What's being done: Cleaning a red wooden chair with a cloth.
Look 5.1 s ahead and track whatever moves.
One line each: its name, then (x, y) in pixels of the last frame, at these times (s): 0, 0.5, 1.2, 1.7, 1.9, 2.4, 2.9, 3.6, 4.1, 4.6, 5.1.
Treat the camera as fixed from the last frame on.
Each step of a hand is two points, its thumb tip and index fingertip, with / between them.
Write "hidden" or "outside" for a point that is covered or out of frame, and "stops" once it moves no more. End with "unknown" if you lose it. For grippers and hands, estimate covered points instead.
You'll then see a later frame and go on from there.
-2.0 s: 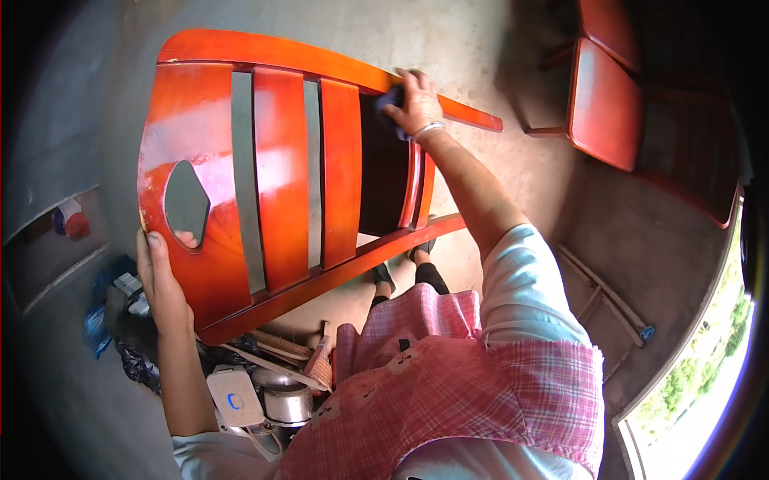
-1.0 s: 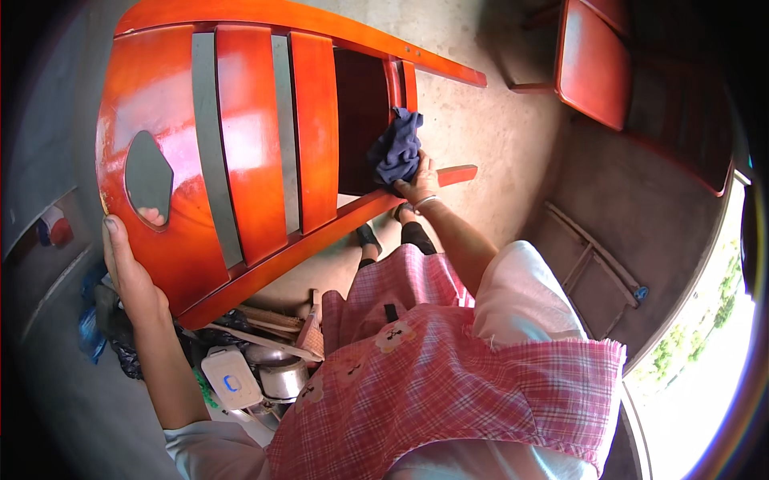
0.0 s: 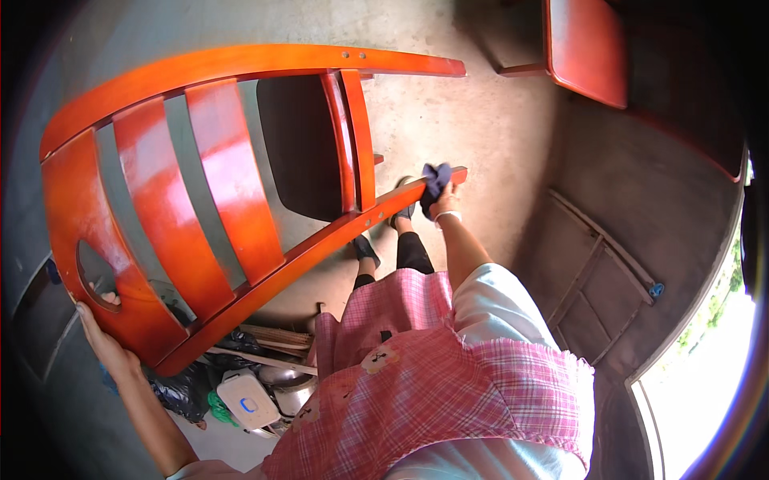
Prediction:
red wooden chair: (270, 174) (265, 175) (263, 175) (236, 183) (234, 194) (197, 273) (199, 280) (293, 274) (352, 357) (373, 438) (373, 438)
dark blue cloth: (435, 184) (383, 202) (390, 41) (466, 170) (480, 206) (434, 304) (420, 387) (426, 404) (469, 449) outside outside
left hand: (77, 299)/(90, 281) (75, 299)/(90, 282) (76, 305)/(90, 288) (90, 297)/(109, 273) (98, 282)/(111, 265) (129, 264)/(115, 234) (148, 263)/(124, 201) (417, 352)/(433, 257) (464, 417)/(503, 369) outside outside
right hand: (435, 199)/(449, 179) (383, 229)/(381, 195) (427, 82)/(411, 54) (478, 176)/(480, 170) (482, 210)/(483, 195) (442, 316)/(458, 302) (443, 400)/(450, 389) (431, 415)/(456, 405) (482, 459)/(506, 449) unknown

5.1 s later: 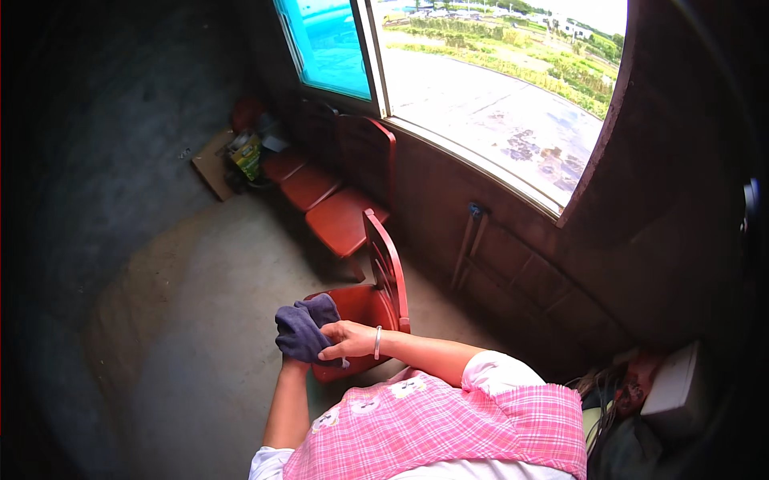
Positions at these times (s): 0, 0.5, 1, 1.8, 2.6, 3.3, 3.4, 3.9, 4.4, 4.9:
red wooden chair: (367, 310) (367, 310) (367, 310) (367, 310) (376, 306) (370, 301) (365, 298) (357, 295) (366, 299) (367, 299)
dark blue cloth: (306, 330) (332, 356) (308, 363) (346, 346) (323, 370) (277, 349) (270, 344) (316, 327) (333, 321) (307, 321)
left hand: (300, 305)/(320, 307) (283, 360)/(292, 353) (218, 354)/(228, 351) (327, 326)/(319, 318) (339, 342)/(341, 346) (283, 325)/(289, 324) (279, 317)/(285, 319) (331, 338)/(327, 334) (360, 324)/(364, 311) (313, 309)/(305, 305)
right hand: (319, 355)/(317, 348) (328, 329)/(326, 316) (373, 342)/(354, 320) (357, 395)/(338, 388) (376, 272)/(372, 247) (402, 248)/(407, 220) (408, 243)/(410, 215) (419, 243)/(417, 215) (427, 245)/(430, 218) (430, 241)/(432, 213)

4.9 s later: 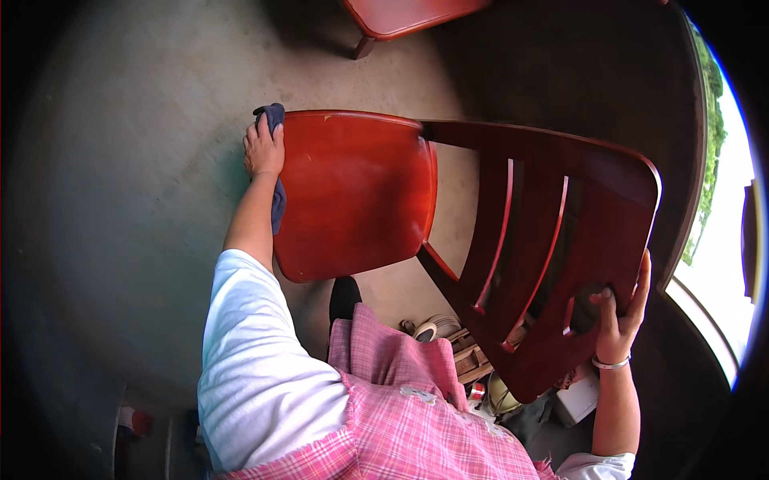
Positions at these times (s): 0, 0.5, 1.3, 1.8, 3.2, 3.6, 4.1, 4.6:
red wooden chair: (435, 216) (435, 215) (427, 219) (425, 226) (494, 301) (507, 321) (510, 305) (517, 284)
dark blue cloth: (272, 150) (282, 245) (334, 206) (254, 224) (312, 332) (312, 374) (338, 374) (302, 381)
left hand: (284, 128)/(268, 115) (288, 237)/(264, 239) (377, 242)/(378, 219) (290, 239)/(271, 230) (321, 328)/(310, 322) (303, 390)/(290, 387) (326, 389)/(313, 383) (285, 384)/(274, 383)
right hand: (612, 291)/(646, 254) (613, 288)/(645, 252) (620, 278)/(651, 241) (618, 276)/(649, 238) (605, 252)/(630, 201) (565, 296)/(579, 249) (547, 283)/(559, 249) (581, 268)/(585, 252)

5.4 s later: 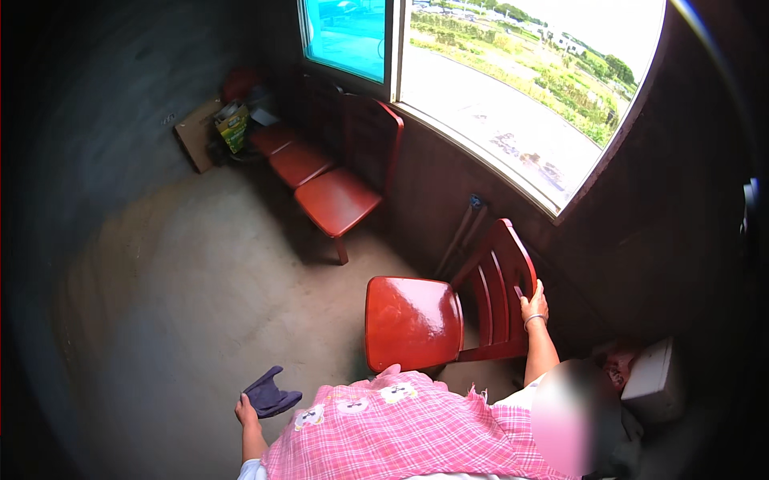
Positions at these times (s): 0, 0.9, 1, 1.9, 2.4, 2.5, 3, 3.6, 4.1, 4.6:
red wooden chair: (454, 314) (457, 331) (461, 331) (468, 319) stops
dark blue cloth: (270, 394) (222, 362) (234, 350) (327, 264) (397, 263) (407, 261) (411, 255) (435, 283) (427, 292) (395, 252)
left hand: (241, 393)/(246, 398) (192, 351)/(198, 352) (206, 331)/(215, 333) (323, 246)/(331, 249) (396, 260)/(401, 263) (407, 268)/(409, 265) (395, 255)/(400, 244) (331, 291)/(337, 286) (305, 293)/(301, 294) (297, 288)/(298, 288)
right hand: (523, 298)/(541, 278) (519, 358)/(540, 338) (520, 361)/(541, 343) (522, 363)/(538, 353) (468, 327)/(485, 320) (437, 305)/(442, 304) (382, 251)/(410, 228) (439, 270)/(450, 266) (416, 286)/(427, 277) (382, 248)/(395, 236)

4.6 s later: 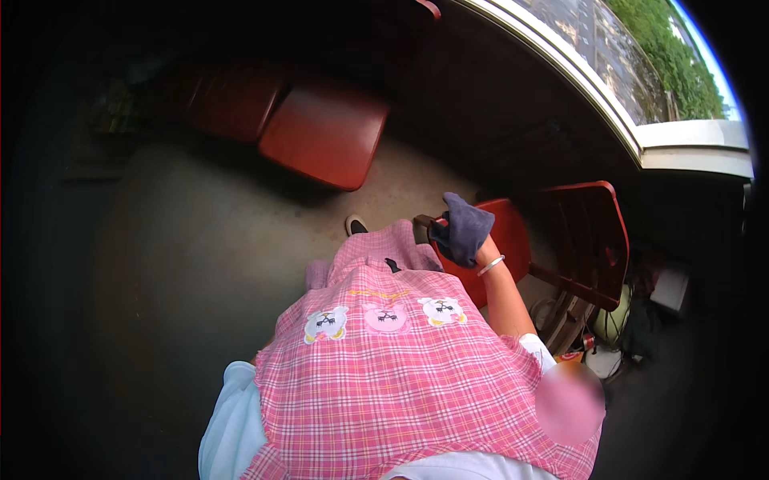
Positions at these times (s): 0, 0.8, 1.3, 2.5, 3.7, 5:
dark blue cloth: (463, 229) (469, 343) (447, 347) (463, 318) (454, 239) (498, 185)
red wooden chair: (336, 114) (336, 114) (336, 114) (336, 114) (336, 114) (352, 94)
left hand: (343, 286)/(337, 276) (357, 307)/(355, 296) (422, 298)/(423, 287) (405, 283)/(405, 274) (266, 208)/(267, 205) outside
right hand: (442, 228)/(450, 200) (460, 342)/(460, 339) (457, 348)/(447, 343) (475, 317)/(466, 310) (470, 234)/(460, 230) (500, 175)/(491, 173)

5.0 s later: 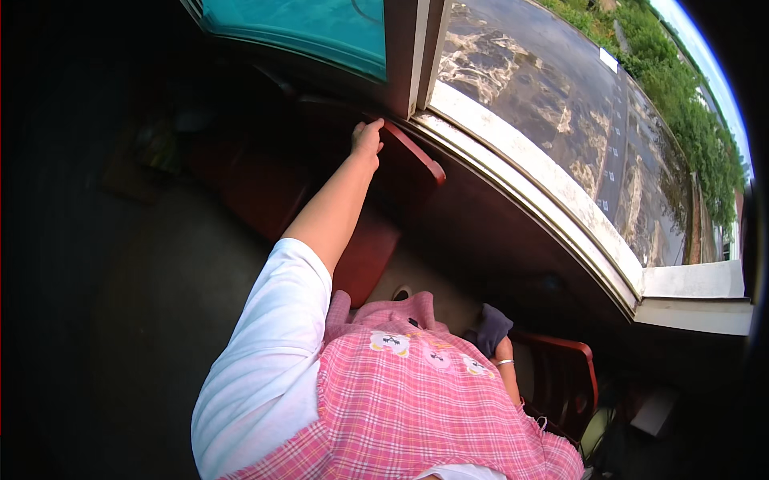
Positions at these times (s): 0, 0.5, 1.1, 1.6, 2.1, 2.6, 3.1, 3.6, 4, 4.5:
dark blue cloth: (490, 329) (491, 322) (440, 361) (435, 404) (419, 410) (424, 403) (382, 348) (430, 346) (373, 327) (283, 343)
red wooden chair: (373, 216) (357, 234) (293, 300) (284, 301) (282, 304) (315, 317) (363, 314) (380, 324) (370, 325) (331, 323)
left hand: (381, 117)/(370, 118) (356, 118)/(361, 130) (222, 313)/(230, 306) (194, 294)/(203, 301) (209, 288)/(213, 294) (333, 373)/(335, 356) (373, 383)/(365, 355) (384, 423)/(395, 395) (313, 341)/(311, 326) (250, 343)/(239, 301)
right hand: (494, 322)/(488, 315) (500, 311)/(489, 312) (446, 349)/(440, 348) (445, 400)/(436, 398) (427, 409)/(423, 406) (437, 415)/(435, 389) (366, 375)/(378, 343) (403, 376)/(418, 343) (359, 364)/(371, 318) (288, 379)/(278, 333)

